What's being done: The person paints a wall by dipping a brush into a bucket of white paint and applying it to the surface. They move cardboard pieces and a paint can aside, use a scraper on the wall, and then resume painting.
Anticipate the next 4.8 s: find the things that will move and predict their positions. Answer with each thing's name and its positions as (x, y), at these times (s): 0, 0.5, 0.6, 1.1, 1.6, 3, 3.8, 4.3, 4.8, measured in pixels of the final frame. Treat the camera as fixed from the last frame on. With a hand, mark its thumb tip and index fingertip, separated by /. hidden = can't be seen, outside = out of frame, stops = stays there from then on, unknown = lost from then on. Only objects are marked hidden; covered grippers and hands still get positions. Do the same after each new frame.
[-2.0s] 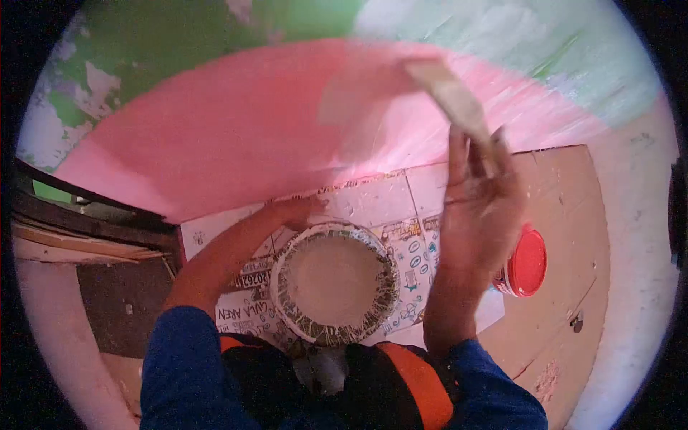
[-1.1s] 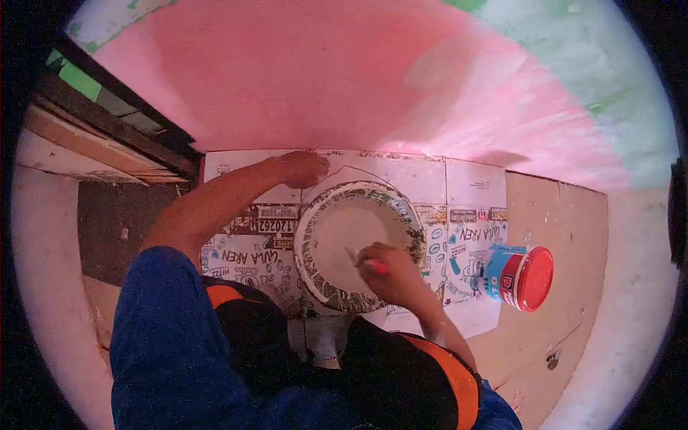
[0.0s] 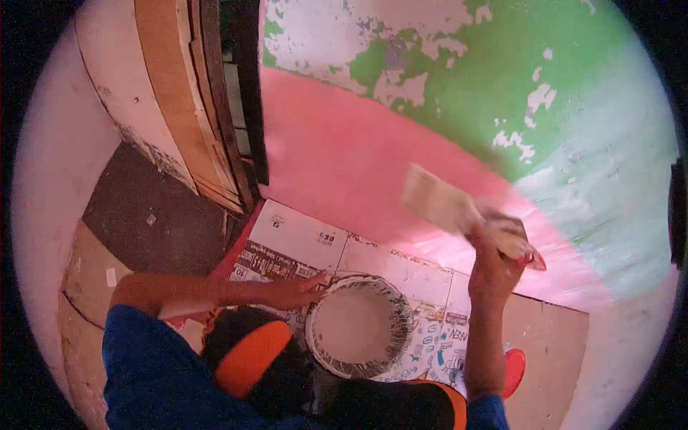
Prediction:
paintbrush with red-tipped handle: (462, 215) (434, 141) (369, 213) (350, 210) (364, 326) (593, 145) (382, 322) (406, 318) (448, 273)
left hand: (325, 296)/(324, 271) (339, 239)/(345, 223) (341, 247)/(346, 231) (281, 212)/(280, 203) (350, 226)/(353, 222) (383, 260)/(384, 256) (347, 244)/(353, 237) (345, 241)/(345, 236) (344, 241)/(343, 235)
right hand: (469, 230)/(475, 231) (431, 174)/(432, 157) (380, 213)/(377, 200) (346, 210)/(354, 202) (364, 335)/(367, 331) (575, 158)/(579, 148) (381, 327)/(385, 322) (428, 311)/(421, 312) (456, 280)/(457, 274)

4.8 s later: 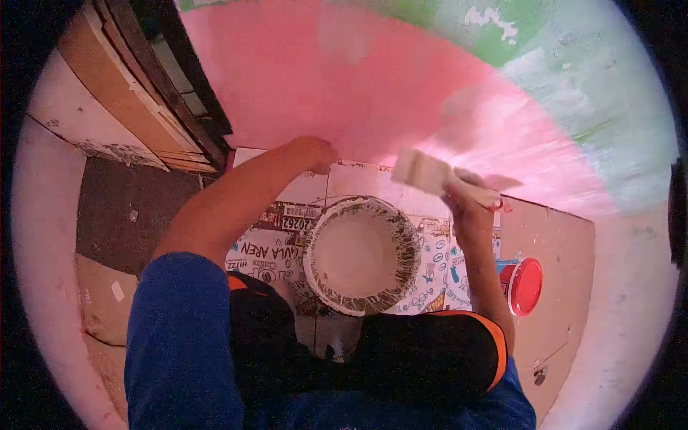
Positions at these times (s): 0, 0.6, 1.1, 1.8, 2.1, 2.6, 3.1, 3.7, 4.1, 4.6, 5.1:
paintbrush with red-tipped handle: (443, 181) (355, 143) (322, 144) (471, 101) (432, 153) (358, 258) (438, 230) (536, 99) (455, 144) (479, 147) (417, 150)
left hand: (321, 170)/(320, 164) (303, 185)/(304, 181) (290, 191)/(288, 184) (308, 188)/(307, 183) (318, 187)/(319, 183) (305, 186)/(301, 176) (309, 180)/(305, 175) (321, 182)/(319, 175) (335, 184)/(334, 176) (329, 181)/(328, 176) (326, 181)/(319, 178)
right hand: (454, 189)/(453, 181) (362, 153)/(354, 141) (324, 155)/(319, 144) (426, 113)/(429, 100) (415, 151)/(419, 148) (363, 261)/(362, 257) (450, 227)/(445, 224) (495, 116)/(503, 113) (452, 147)/(452, 142) (461, 159)/(469, 153) (408, 160)/(411, 151)

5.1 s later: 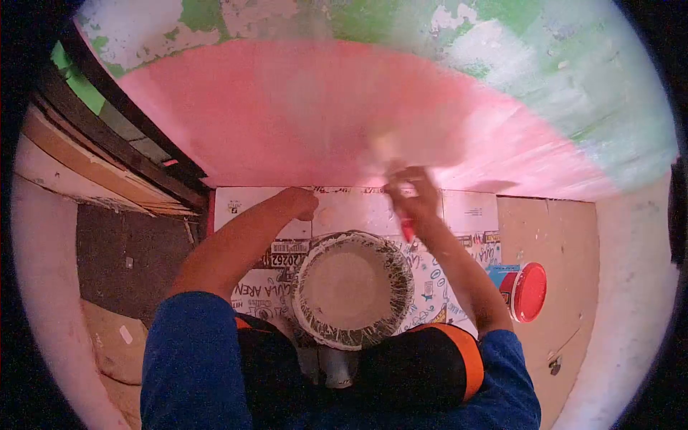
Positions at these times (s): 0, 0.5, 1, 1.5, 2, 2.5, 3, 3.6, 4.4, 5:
paintbrush with red-tipped handle: (396, 181) (324, 196) (312, 199) (369, 302) (430, 250) (408, 298) (419, 245) (323, 204) (349, 213) (326, 229)
open bucket of white paint: (353, 290) (353, 290) (353, 290) (353, 290) (353, 290) (353, 290) (353, 290) (353, 290) (353, 290) (353, 306)
left hand: (308, 216)/(301, 213) (291, 228)/(282, 222) (279, 235)/(275, 227) (325, 221)/(325, 214) (331, 227)/(340, 213) (341, 233)/(348, 208) (320, 224)/(319, 199) (297, 227)/(293, 201) (300, 229)/(301, 206) (339, 249)/(331, 253)
right hand: (387, 193)/(389, 182) (325, 206)/(320, 198) (314, 206)/(312, 203) (376, 303)/(370, 300) (449, 258)/(441, 255) (438, 311)/(431, 307) (440, 271)/(429, 262) (332, 206)/(329, 212) (354, 222)/(347, 216) (336, 246)/(339, 234)

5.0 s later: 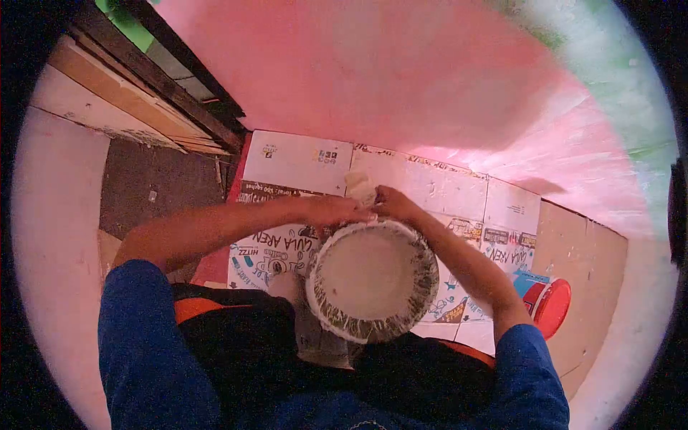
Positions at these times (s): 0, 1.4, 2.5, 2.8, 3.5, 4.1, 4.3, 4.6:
paintbrush with red-tipped handle: (361, 191) (343, 156) (382, 166) (381, 159) (420, 245) (390, 273) (405, 276) (444, 257)
left hand: (370, 217)/(362, 219) (308, 183)/(312, 149) (308, 186)/(312, 149) (306, 186)/(311, 148) (320, 176)/(319, 150) (341, 192)/(340, 173) (347, 192)/(350, 173) (351, 198)/(364, 176)
right hand: (369, 212)/(375, 200) (345, 151)/(342, 148) (371, 166)/(371, 165) (380, 139)/(374, 142) (434, 254)/(450, 257) (406, 281)/(405, 279) (427, 282)/(431, 278) (466, 270)/(456, 268)

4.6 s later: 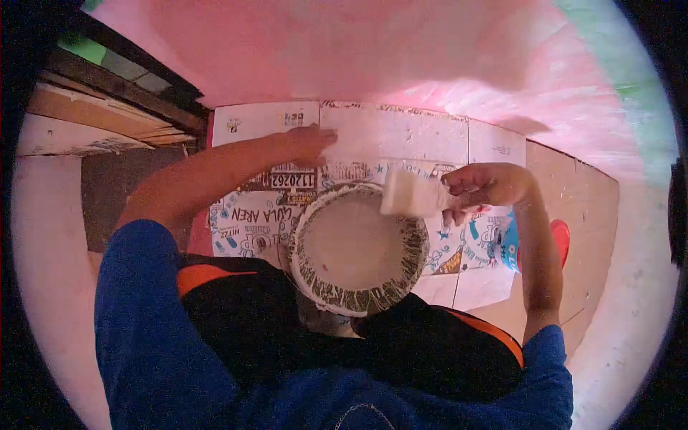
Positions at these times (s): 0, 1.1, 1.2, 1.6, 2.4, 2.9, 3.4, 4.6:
paintbrush with red-tipped handle: (428, 197) (420, 125) (410, 121) (427, 130) (464, 124) (479, 125) (431, 103) (352, 92)
left hand: (324, 157)/(333, 132) (316, 169)/(333, 139) (317, 171)/(336, 140) (318, 167)/(333, 139) (320, 164)/(335, 135) (321, 165)/(330, 142) (319, 172)/(330, 142) (310, 176)/(328, 153)
right hand: (455, 208)/(444, 208) (422, 118)/(424, 120) (413, 112)/(414, 115) (427, 122)/(423, 124) (464, 113)/(462, 116) (480, 114)/(480, 117) (436, 88)/(438, 92) (351, 72)/(349, 76)

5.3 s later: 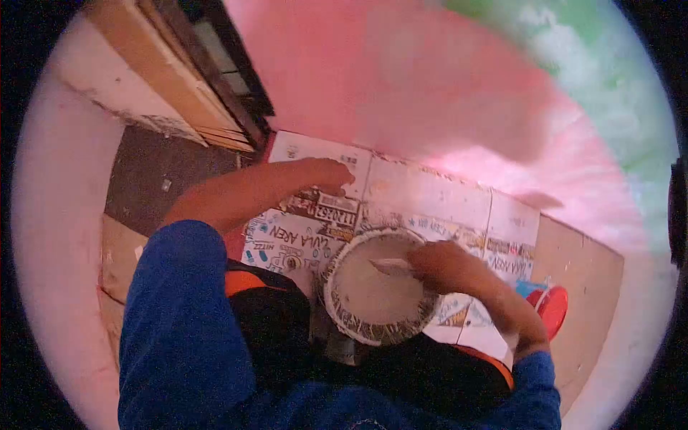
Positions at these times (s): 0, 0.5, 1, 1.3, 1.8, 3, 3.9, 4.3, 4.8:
paintbrush with red-tipped handle: (400, 267) (300, 99) (274, 93) (334, 148) (375, 271) (451, 273) hidden hidden hidden
left hand: (338, 195)/(342, 183) (274, 162)/(273, 149) (269, 165)/(271, 164) (277, 177)/(278, 164) (270, 137)/(246, 120) (256, 158)/(263, 147) unknown
right hand: (424, 274)/(425, 268) (306, 101)/(308, 113) (274, 103)/(279, 115) (342, 161)/(350, 167) (386, 284)/(389, 283) (482, 340)/(464, 304) unknown

